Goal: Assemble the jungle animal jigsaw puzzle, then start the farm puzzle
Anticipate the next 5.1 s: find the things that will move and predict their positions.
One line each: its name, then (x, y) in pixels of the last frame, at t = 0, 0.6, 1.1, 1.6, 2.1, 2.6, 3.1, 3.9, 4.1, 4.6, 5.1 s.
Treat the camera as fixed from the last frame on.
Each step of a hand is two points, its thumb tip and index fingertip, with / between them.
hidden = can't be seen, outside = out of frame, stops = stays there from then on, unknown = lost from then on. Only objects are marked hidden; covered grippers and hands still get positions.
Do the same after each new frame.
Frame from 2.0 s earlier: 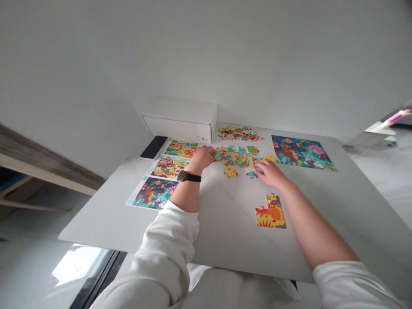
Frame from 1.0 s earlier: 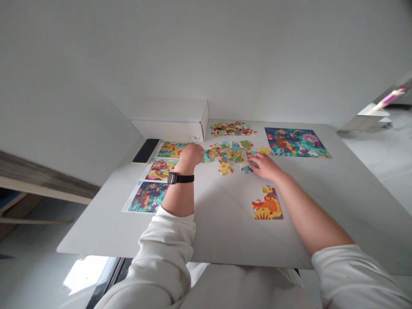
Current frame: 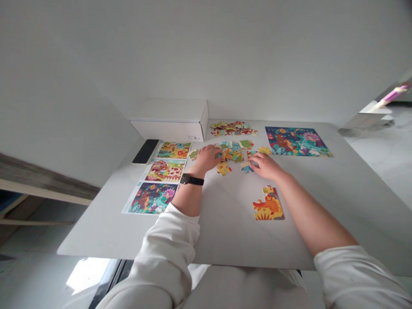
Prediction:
green corner puzzle piece with cream border: (246, 143) (246, 143) (246, 143) (246, 143) (246, 143) (246, 143) (246, 143) (245, 142) (248, 140) (273, 151) (274, 158)
left hand: (221, 157)/(221, 150) (219, 156)/(219, 150) (210, 157)/(208, 150) (213, 153)/(212, 149) (218, 159)/(218, 156) (227, 159)/(226, 147) (218, 152)/(222, 143) (211, 150)/(215, 145) (213, 146)/(215, 140) (259, 179)/(262, 172) (267, 215)/(270, 197)
right hand: (250, 165)/(247, 162) (250, 166)/(246, 162) (253, 165)/(247, 162) (243, 167)/(238, 162) (244, 166)/(240, 161) (246, 164)/(242, 159) (249, 163)/(246, 158) (245, 146)/(240, 139) (248, 145)/(244, 140) (274, 149)/(277, 145) (274, 157)/(275, 153)

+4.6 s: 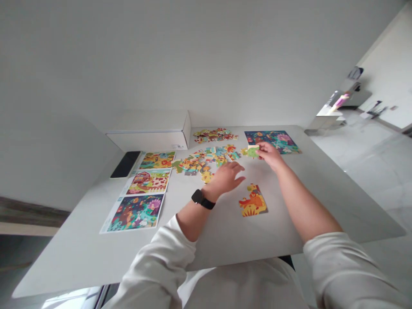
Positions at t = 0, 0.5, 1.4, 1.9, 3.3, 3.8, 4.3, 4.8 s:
green corner puzzle piece with cream border: (252, 152) (252, 158) (246, 168) (247, 169) (241, 170) hidden hidden hidden
green and yellow puzzle piece with brown branches: (221, 162) (221, 162) (221, 162) (221, 162) (221, 162) (226, 166) (227, 169) (229, 171)
blue puzzle piece with cream border: (232, 171) (232, 171) (232, 171) (232, 171) (222, 175) hidden hidden hidden
left hand: (242, 178)/(245, 172) (254, 212)/(255, 195) (256, 216)/(258, 201) (255, 214)/(258, 201) (221, 178)/(216, 170) (214, 179)/(219, 171) (219, 176)/(220, 170) (223, 177)/(223, 172)
right hand: (253, 151)/(256, 147) (254, 158)/(254, 154) (249, 166)/(246, 160) (246, 170)/(242, 168) (237, 172)/(232, 167) (231, 173)/(225, 166) (233, 173)/(229, 168) (233, 176)/(228, 166)

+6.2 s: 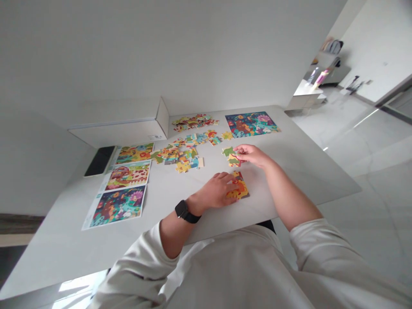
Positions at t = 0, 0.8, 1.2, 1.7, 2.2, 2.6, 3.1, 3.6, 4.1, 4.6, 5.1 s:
green corner puzzle piece with cream border: (228, 152) (228, 152) (228, 152) (228, 152) (228, 152) (228, 152) (236, 152) (238, 154) (232, 154) (229, 157) (229, 159)
left hand: (237, 199)/(240, 187) (237, 198)/(240, 187) (237, 198)/(240, 183) (237, 198)/(241, 179) stops
right hand: (235, 158)/(233, 151) (233, 165)/(228, 159) (233, 166)/(227, 159) (236, 168)/(228, 159) (237, 154)/(234, 150) (232, 153)/(230, 148) (240, 155)/(234, 148) (239, 159)/(236, 148) (234, 153)/(232, 144) (231, 154)/(227, 147) (232, 156)/(227, 152)

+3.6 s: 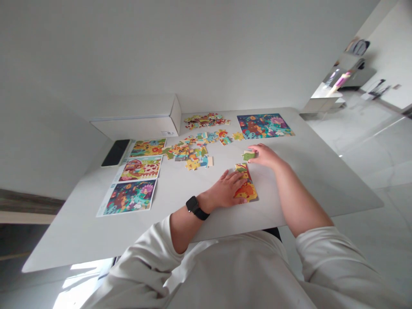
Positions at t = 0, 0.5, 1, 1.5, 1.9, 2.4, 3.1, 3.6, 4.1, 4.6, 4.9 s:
green corner puzzle piece with cream border: (248, 155) (242, 155) (239, 158) (239, 160) (239, 160) (238, 160) (237, 162) hidden hidden hidden hidden
blue puzzle piece with cream border: (206, 160) (206, 160) (206, 160) (206, 160) (206, 160) (206, 160) (206, 160) (213, 158) (222, 152) (221, 151) (218, 151)
right hand: (249, 160)/(246, 149) (245, 154)/(243, 145) (241, 155)/(238, 148) (241, 157)/(237, 152) (239, 162)/(237, 161) (239, 163)/(237, 162) (233, 163)/(228, 162) (216, 168)/(214, 165) (222, 163)/(221, 159) stops

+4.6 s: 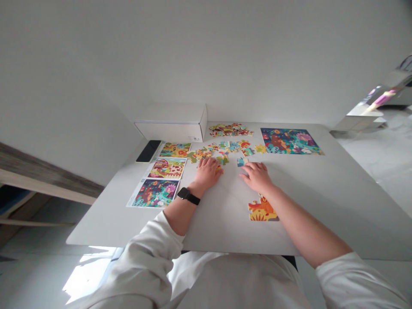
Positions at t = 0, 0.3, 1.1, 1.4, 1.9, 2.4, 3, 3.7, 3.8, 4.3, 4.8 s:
green and yellow leafy puzzle piece: (223, 160) (229, 163) (230, 169) (235, 166) (237, 165) (235, 166) stops
yellow puzzle piece with orange markings: hidden hidden hidden (214, 170) (217, 166) (221, 161) (224, 161) (223, 161) (223, 161) hidden hidden
left hand: (220, 170)/(221, 163) (218, 172)/(226, 167) (213, 172)/(224, 168) (210, 171)/(217, 172) (219, 174)/(225, 170) (219, 174)/(224, 166) (219, 172)/(223, 163) (214, 170)/(218, 164) (216, 171)/(219, 164) (221, 175)/(227, 167) (201, 164)/(203, 158)

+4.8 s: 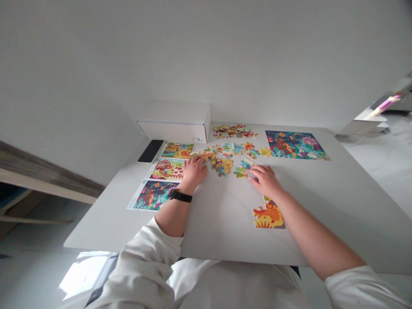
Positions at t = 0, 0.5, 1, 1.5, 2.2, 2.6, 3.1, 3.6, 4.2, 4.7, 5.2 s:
green puzzle piece with light blue patch: (196, 158) (197, 157) (198, 157) (196, 161) (201, 166) (204, 168) (207, 171) (205, 172) hidden hidden hidden
left hand: (204, 166)/(206, 160) (204, 164)/(208, 155) (196, 161)/(199, 159) (195, 164)/(195, 158) (205, 166)/(206, 161) (205, 169)/(206, 162) (204, 169)/(207, 158) (203, 166)/(207, 158) (211, 167)/(214, 160) (213, 168)/(214, 163) (213, 169)/(214, 163)
right hand: (250, 177)/(246, 172) (251, 178)/(246, 173) (258, 168)/(252, 165) (278, 156)/(272, 158) (268, 163)/(265, 162) (267, 164)/(264, 164) (266, 166)/(262, 164) (265, 166)/(262, 165) (241, 165)/(235, 161) (218, 158)/(213, 155) (236, 160)/(232, 160)

